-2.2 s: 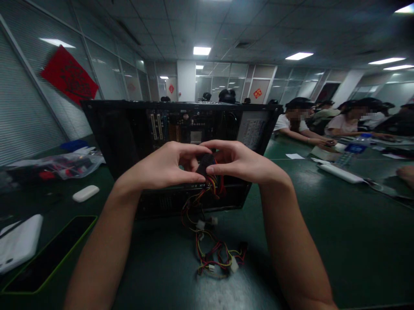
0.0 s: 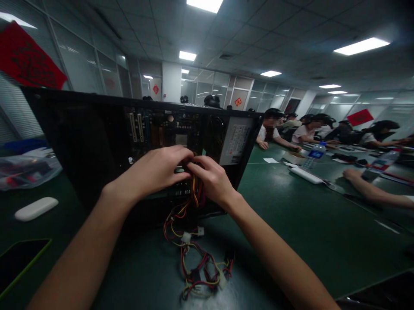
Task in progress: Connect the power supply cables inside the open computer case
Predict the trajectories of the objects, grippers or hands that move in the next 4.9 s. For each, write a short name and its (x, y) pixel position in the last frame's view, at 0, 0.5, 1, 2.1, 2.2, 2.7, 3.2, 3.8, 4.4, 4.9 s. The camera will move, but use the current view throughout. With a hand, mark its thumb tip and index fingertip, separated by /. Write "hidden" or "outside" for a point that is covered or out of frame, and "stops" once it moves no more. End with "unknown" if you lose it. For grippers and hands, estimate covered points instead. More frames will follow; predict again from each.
multicolored power cable bundle with black connector: (196, 184) (193, 182) (185, 179) (180, 184) (180, 184) (179, 183) (178, 182) stops
left hand: (189, 174)/(195, 160) (184, 170)/(186, 168) (179, 165)/(179, 162) (172, 172)/(171, 169) stops
right hand: (191, 172)/(183, 168) (192, 175)/(184, 170) (193, 172)/(189, 168) (192, 175)/(190, 172) (192, 175)/(189, 172) (188, 173)/(186, 173) (183, 168)/(181, 168) stops

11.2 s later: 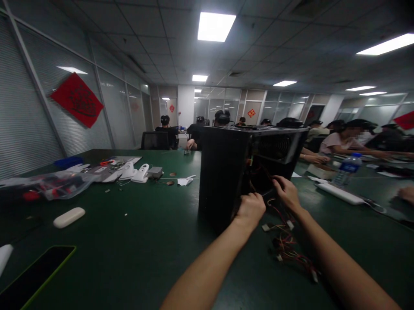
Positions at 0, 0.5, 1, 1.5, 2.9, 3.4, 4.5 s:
black open computer case: (246, 175) (236, 172) (208, 175) (192, 173) stops
multicolored power cable bundle with black connector: (260, 183) (260, 183) (260, 183) (260, 183) hidden hidden (246, 168)
left hand: (257, 201)/(253, 197) (227, 201)/(223, 200) (195, 206)/(193, 203) (183, 207)/(179, 206) (178, 202)/(176, 202) (179, 199)/(179, 196) (195, 194)/(197, 184)
right hand: (273, 181)/(271, 178) (259, 186)/(255, 183) (234, 197)/(230, 195) (221, 202)/(219, 198) (209, 196)/(211, 197) (209, 202)/(210, 203) (233, 145)/(233, 152)

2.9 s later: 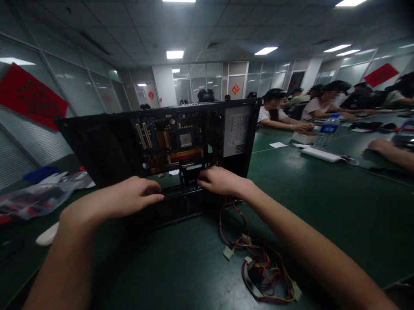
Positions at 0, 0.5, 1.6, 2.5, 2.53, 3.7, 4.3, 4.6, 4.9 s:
multicolored power cable bundle with black connector: hidden hidden (232, 147) (206, 177) (222, 164) (199, 177) (199, 184) stops
left hand: (165, 195)/(164, 196) (164, 193)/(166, 189) (178, 185)/(181, 174) (160, 187)/(162, 173) (159, 187)/(160, 172) (191, 197)/(194, 155) (195, 193)/(198, 187) (191, 183)/(189, 181) (194, 176)/(193, 173)
right hand: (198, 182)/(201, 182) (201, 188)/(203, 188) (213, 124)/(214, 132) (194, 138)/(208, 152) (194, 138)/(208, 152) (182, 152)/(188, 161) (181, 155)/(187, 167) (192, 168)/(193, 168) (191, 168)/(189, 169)

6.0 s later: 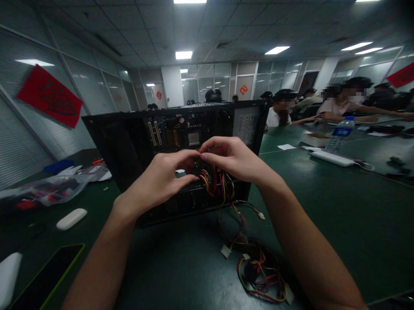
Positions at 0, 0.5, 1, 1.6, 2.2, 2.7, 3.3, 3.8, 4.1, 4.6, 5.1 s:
multicolored power cable bundle with black connector: (211, 180) (211, 182) (208, 184) (205, 183) (195, 175) (197, 175) (196, 172) (198, 175) stops
left hand: (200, 179)/(204, 159) (198, 183)/(203, 157) (196, 186)/(205, 162) (193, 185)/(200, 164) (184, 172)/(187, 153) (186, 165)/(189, 158) (185, 163)/(187, 160) (190, 167)/(192, 167) (190, 167)/(192, 167) (190, 167)/(189, 168) (190, 167)/(189, 168)
right hand: (199, 158)/(199, 157) (197, 162)/(193, 150) (193, 165)/(190, 151) (187, 164)/(188, 154) (196, 164)/(183, 160) (202, 162)/(195, 155) (207, 164)/(205, 162) (205, 167)/(206, 164) (204, 168)/(206, 165) (204, 171)/(205, 168) (202, 170)/(203, 170)

